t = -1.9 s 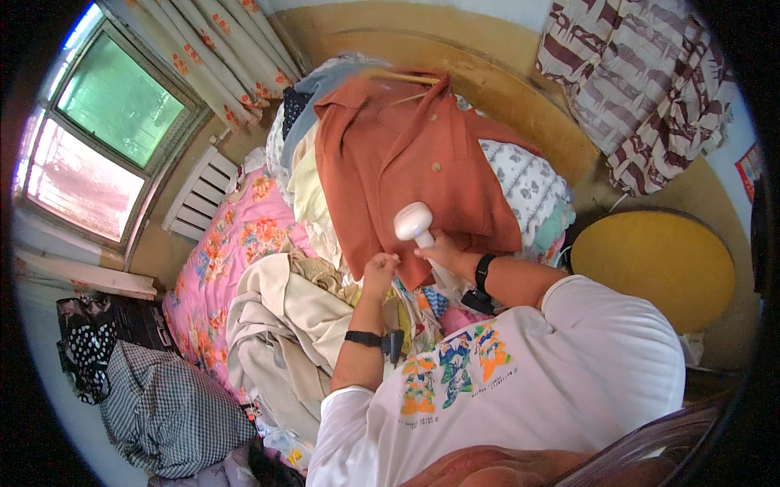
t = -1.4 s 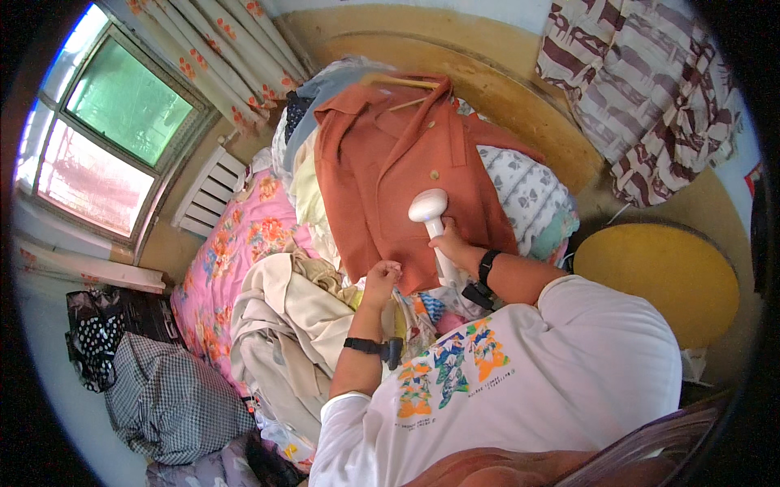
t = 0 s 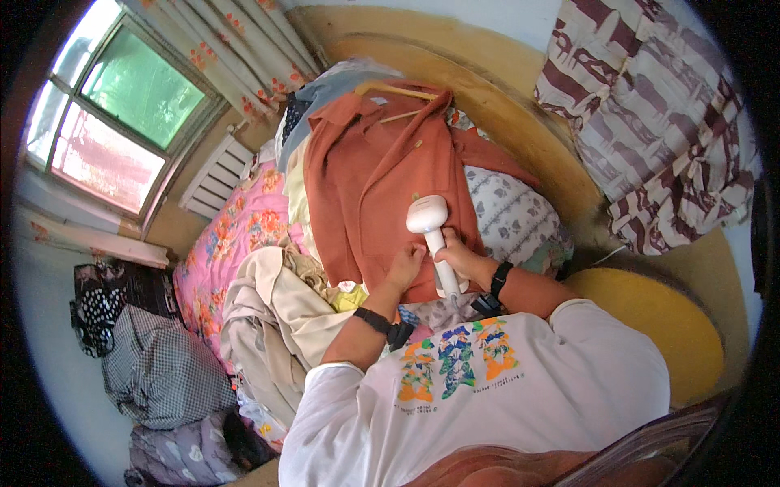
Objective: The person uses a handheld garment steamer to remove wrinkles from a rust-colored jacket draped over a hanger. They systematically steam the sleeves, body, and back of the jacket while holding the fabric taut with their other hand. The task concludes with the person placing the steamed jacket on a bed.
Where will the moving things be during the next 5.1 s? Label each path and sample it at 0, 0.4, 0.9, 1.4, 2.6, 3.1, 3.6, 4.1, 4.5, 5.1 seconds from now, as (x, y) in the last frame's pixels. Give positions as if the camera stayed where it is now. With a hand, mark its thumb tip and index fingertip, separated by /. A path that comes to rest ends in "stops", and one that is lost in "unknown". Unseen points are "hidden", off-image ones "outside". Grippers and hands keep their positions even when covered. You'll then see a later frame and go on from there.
white handheld garment steamer: (434, 236) (423, 244) (400, 271) (389, 261) (427, 236) (393, 285) (324, 318) (315, 295) (322, 293) (356, 304)
rust-colored jacket: (390, 189) (390, 189) (390, 189) (392, 192) (394, 192) (394, 192) (392, 205) (394, 201) stops
left hand: (425, 250)/(425, 248) (443, 250)/(438, 247) (419, 280)/(410, 276) (404, 269)/(395, 265) (429, 254)/(428, 241) (399, 302)/(393, 289) (350, 322)/(340, 318) (342, 299)/(333, 295) (348, 299)/(338, 295) (380, 310)/(374, 306)
right hand: (436, 257)/(435, 234) (441, 267)/(435, 242) (443, 261)/(438, 256) (473, 218)/(472, 208) (486, 226)/(485, 218) (485, 223)/(484, 215) (475, 217)/(484, 202) (481, 214)/(487, 202) stops

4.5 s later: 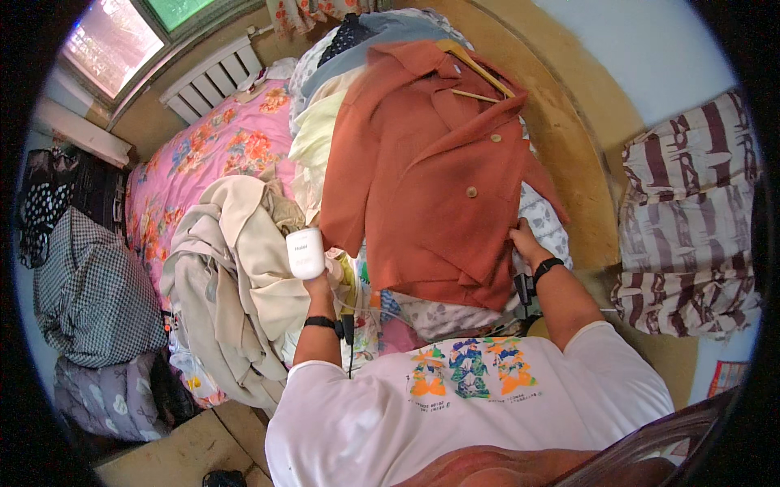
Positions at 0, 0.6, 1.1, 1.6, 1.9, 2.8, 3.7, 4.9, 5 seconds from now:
white handheld garment steamer: (308, 258) (354, 288) (356, 311) (386, 296) (386, 297) (426, 323) stops
rust-colored jacket: (433, 180) (434, 181) (436, 183) (434, 179) (438, 176) (479, 212) (478, 208) (529, 242) (529, 243)
wooden hanger: (463, 56) (463, 56) (463, 56) (463, 56) (463, 56) (463, 56) (465, 108) (489, 140) (489, 145)
left hand: (326, 266)/(314, 257) (365, 292)/(357, 284) (349, 309)/(347, 304) (386, 304)/(376, 295) (388, 308)/(376, 296) (358, 243)/(347, 232) (421, 193)/(422, 177) (472, 168)/(464, 142) (459, 168)/(445, 156)
right hand: (505, 228)/(513, 219) (506, 228)/(512, 219) (503, 226)/(510, 215) (504, 227)/(511, 216) (505, 205)/(499, 206) (580, 277)/(576, 269) (513, 157)/(519, 150) (582, 210)/(590, 213) (584, 213)/(593, 213)

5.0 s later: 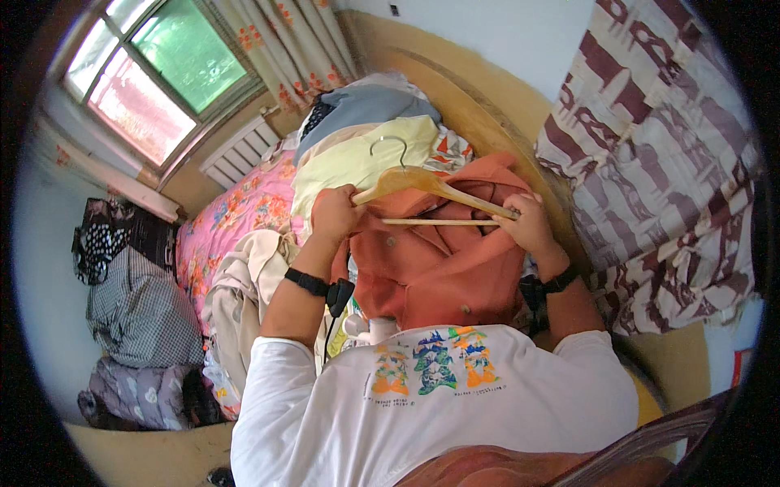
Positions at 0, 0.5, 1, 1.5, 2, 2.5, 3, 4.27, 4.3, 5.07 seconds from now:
rust-colored jacket: (439, 253) (425, 268) (418, 269) (424, 265) (447, 259) (448, 255) (441, 257) (451, 257) (451, 257) (420, 251)
wooden hanger: (414, 180) (433, 190) (431, 223) (457, 233) (443, 213) (439, 211) (442, 238) (586, 261) (586, 260) (579, 242)
left hand: (365, 203)/(356, 196) (381, 229)/(370, 227) (370, 249)/(360, 247) (374, 253)/(365, 247) (371, 252)/(366, 247) (369, 254)/(360, 248) (374, 259)/(366, 252) (448, 207)/(449, 211) (450, 210)/(450, 211) (333, 173)/(339, 182)
right hand: (498, 217)/(509, 215) (511, 237)/(509, 212) (483, 254)/(487, 243) (514, 236)/(517, 223) (555, 399)/(572, 450) (572, 397)/(595, 415) (483, 261)/(485, 242) (586, 307)/(586, 306) (586, 307)/(586, 306) (585, 288)/(588, 297)

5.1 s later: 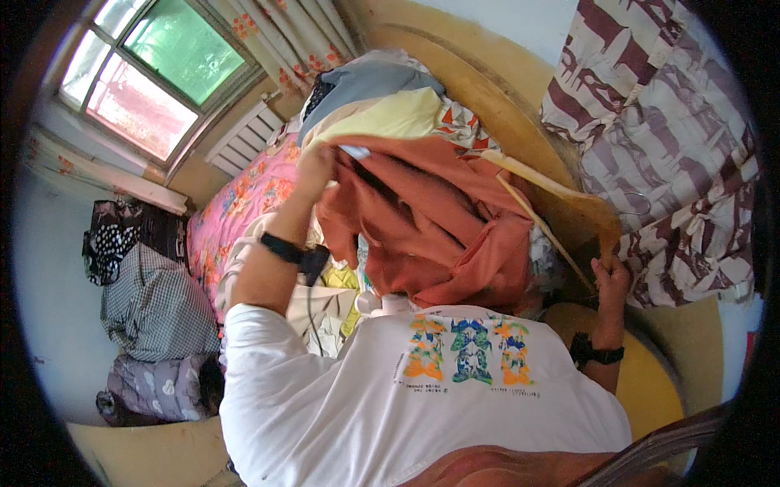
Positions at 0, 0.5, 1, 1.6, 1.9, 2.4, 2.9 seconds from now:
rust-colored jacket: (427, 222) (257, 206) (184, 264) (219, 248) (230, 207) (285, 197) (285, 197)
wooden hanger: (590, 208) (558, 177) (528, 161) (499, 173) (496, 181) (492, 207) (466, 197)
left hand: (334, 148)/(341, 157) (78, 184)/(85, 165) (66, 220)/(68, 207) (106, 209)/(113, 194) (140, 149)/(143, 141) (302, 221)/(302, 223) (351, 257)/(349, 262)
right hand: (598, 258)/(601, 268) (574, 224)/(575, 227) (545, 216)/(546, 212) (518, 230)/(521, 236) (510, 244)/(514, 251) (504, 265)/(507, 276) (481, 242)/(487, 246)

